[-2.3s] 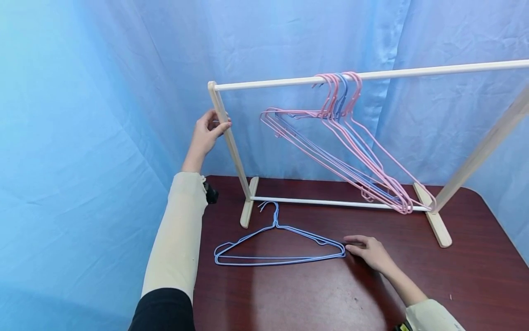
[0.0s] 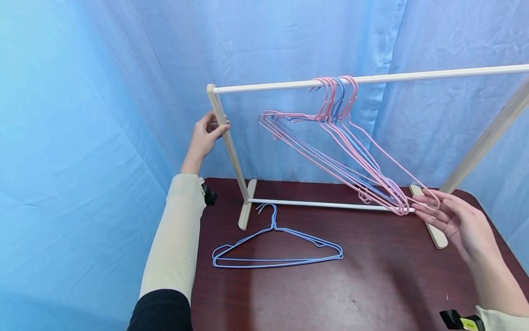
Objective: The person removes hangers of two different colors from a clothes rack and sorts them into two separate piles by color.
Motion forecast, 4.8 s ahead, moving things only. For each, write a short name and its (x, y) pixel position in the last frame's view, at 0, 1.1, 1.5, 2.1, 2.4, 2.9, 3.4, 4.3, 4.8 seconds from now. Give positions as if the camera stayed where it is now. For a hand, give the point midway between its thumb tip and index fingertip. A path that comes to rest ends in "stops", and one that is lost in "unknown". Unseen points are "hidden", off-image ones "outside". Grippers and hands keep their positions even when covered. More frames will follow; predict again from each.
pink hanger with small hooks: (355, 155) (368, 150) (383, 149) (411, 145) (418, 149) (419, 160) (415, 171) (406, 195) (403, 208)
right hand: (434, 195) (449, 194) (468, 193) (504, 199) (516, 203) (527, 212) (519, 217) (516, 224) (519, 231)

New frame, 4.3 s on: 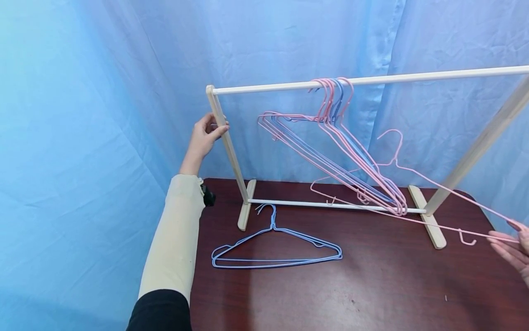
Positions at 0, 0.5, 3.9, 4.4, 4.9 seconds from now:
pink hanger with small hooks: (405, 195) (402, 209) hidden hidden (397, 266)

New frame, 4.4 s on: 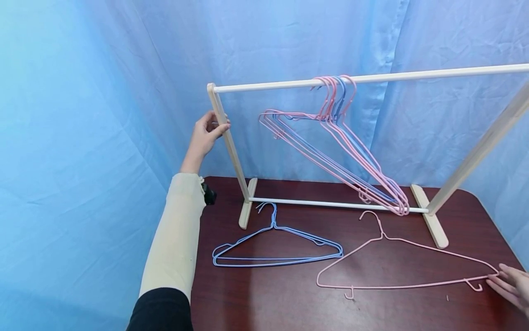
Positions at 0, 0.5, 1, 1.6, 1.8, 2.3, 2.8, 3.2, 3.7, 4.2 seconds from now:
pink hanger with notched shoulders: (341, 155) (341, 155) (341, 155) (341, 155) (341, 155) (342, 155) (347, 152) (356, 149) (372, 149) (390, 156)

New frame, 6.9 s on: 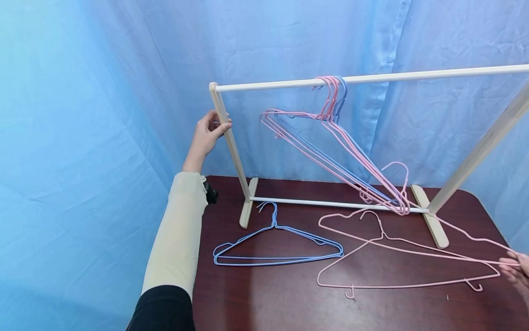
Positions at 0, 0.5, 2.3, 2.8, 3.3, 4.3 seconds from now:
pink hanger with notched shoulders: (414, 231) (403, 248) hidden hidden (399, 267) (399, 267)
right hand: (516, 252) (504, 257) unknown

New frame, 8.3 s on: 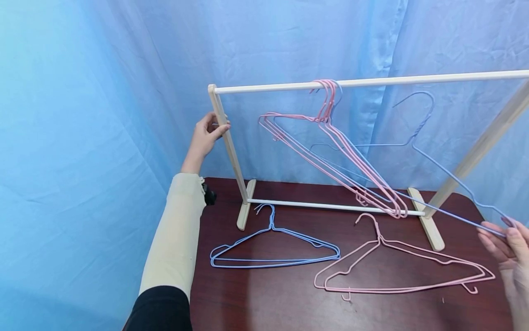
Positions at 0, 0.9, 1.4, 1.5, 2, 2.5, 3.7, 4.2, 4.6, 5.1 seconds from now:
blue wire hanger: (415, 181) (414, 190) (388, 202) (381, 204) (344, 214) (314, 220) (274, 245) stops
right hand: (506, 223) (497, 231) (469, 234) (463, 234) (423, 235) (388, 235) (343, 243) (340, 244) stops

